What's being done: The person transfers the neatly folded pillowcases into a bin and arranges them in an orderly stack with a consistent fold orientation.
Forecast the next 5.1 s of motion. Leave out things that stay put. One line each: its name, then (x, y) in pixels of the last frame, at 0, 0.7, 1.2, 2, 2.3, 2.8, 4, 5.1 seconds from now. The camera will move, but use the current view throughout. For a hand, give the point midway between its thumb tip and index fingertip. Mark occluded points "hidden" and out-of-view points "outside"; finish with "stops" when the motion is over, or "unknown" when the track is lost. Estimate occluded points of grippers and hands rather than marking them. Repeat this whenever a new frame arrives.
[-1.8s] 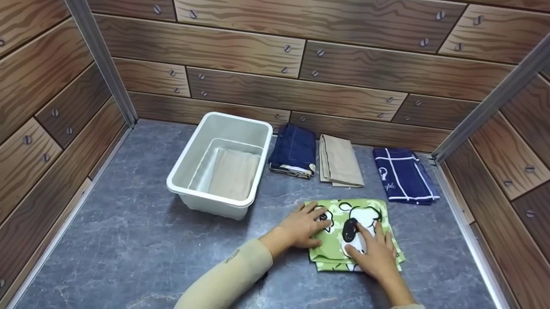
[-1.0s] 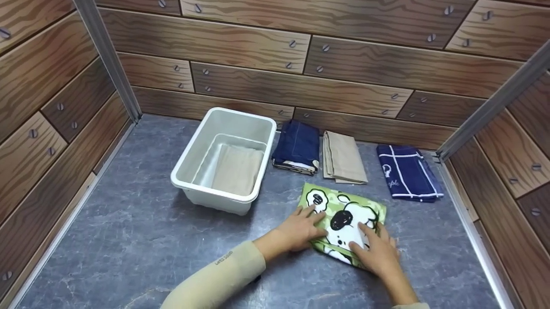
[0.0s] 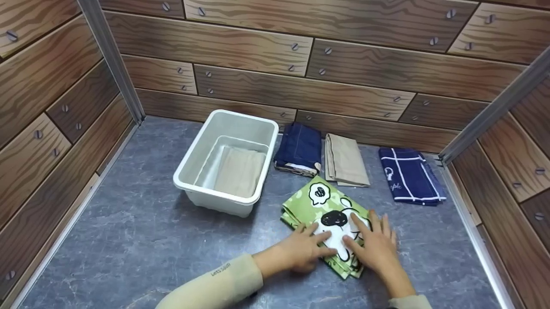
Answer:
green cartoon dog pillowcase: (333, 225) (326, 226) (319, 224) stops
left hand: (333, 258) (322, 253) (311, 240) (311, 246) (306, 243) (305, 223) (294, 205) (295, 206)
right hand: (353, 227) (348, 237) (338, 244) (333, 246) (329, 247) (343, 230) (370, 220) (364, 217)

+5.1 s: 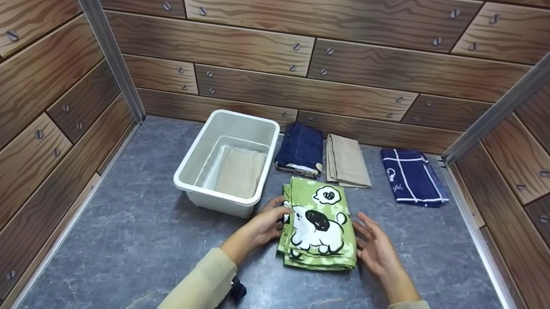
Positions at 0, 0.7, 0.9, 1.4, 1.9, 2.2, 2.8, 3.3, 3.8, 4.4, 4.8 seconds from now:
right hand: (366, 218) (365, 219) (365, 219) (365, 219) (361, 215) (358, 216) (357, 211) (357, 211) (355, 213) (354, 216) (353, 218)

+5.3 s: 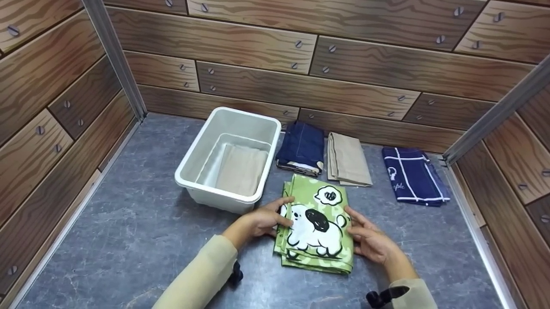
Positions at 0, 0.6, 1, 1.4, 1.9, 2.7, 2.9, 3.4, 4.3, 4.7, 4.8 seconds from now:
green cartoon dog pillowcase: (315, 223) (316, 223) (316, 223) (317, 223) (325, 218) (329, 198) (325, 193) (313, 181) (287, 170) (276, 165) (271, 164)
left hand: (302, 214) (301, 215) (301, 215) (302, 215) (308, 209) (308, 189) (304, 184) (291, 173) (266, 162) (256, 157) (252, 156)
right hand: (351, 220) (350, 224) (350, 224) (351, 224) (361, 219) (369, 200) (365, 195) (355, 183) (329, 170) (318, 166) (315, 165)

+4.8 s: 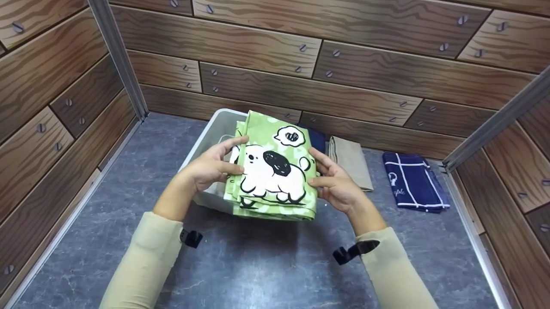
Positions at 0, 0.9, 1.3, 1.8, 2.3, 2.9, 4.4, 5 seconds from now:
green cartoon dog pillowcase: (273, 167) (253, 165) (247, 162) (241, 160) (238, 154) (234, 153) (233, 156) (233, 160)
left hand: (255, 159) (237, 158) (232, 155) (227, 154) (224, 146) stops
right hand: (317, 169) (297, 166) (292, 162) (286, 161) (283, 157) (277, 155) stops

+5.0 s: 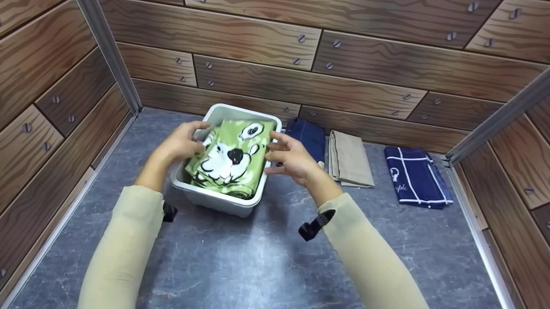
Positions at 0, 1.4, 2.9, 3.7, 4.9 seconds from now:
navy pillowcase with printed edge: (304, 143) (304, 143) (302, 146) (303, 147) (305, 163)
left hand: (217, 142) (279, 167) (310, 184) (305, 183) (303, 200)
right hand: (276, 149) (310, 162) (319, 180) (315, 182) (316, 202)

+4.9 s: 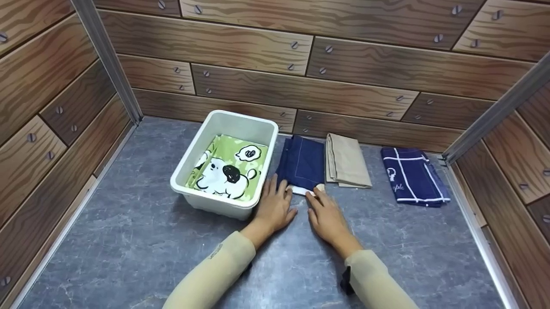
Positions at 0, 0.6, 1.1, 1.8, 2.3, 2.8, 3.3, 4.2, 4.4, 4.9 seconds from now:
navy pillowcase with printed edge: (302, 165) (302, 168) (301, 172) (300, 177) (301, 186) (302, 190) (304, 191) (305, 195) stops
left hand: (301, 202) (301, 204) (306, 202) (303, 209) (304, 220) (294, 197) stops
right hand: (315, 203) (316, 208) (316, 205) (312, 212) (315, 224) (333, 207) (343, 204) stops

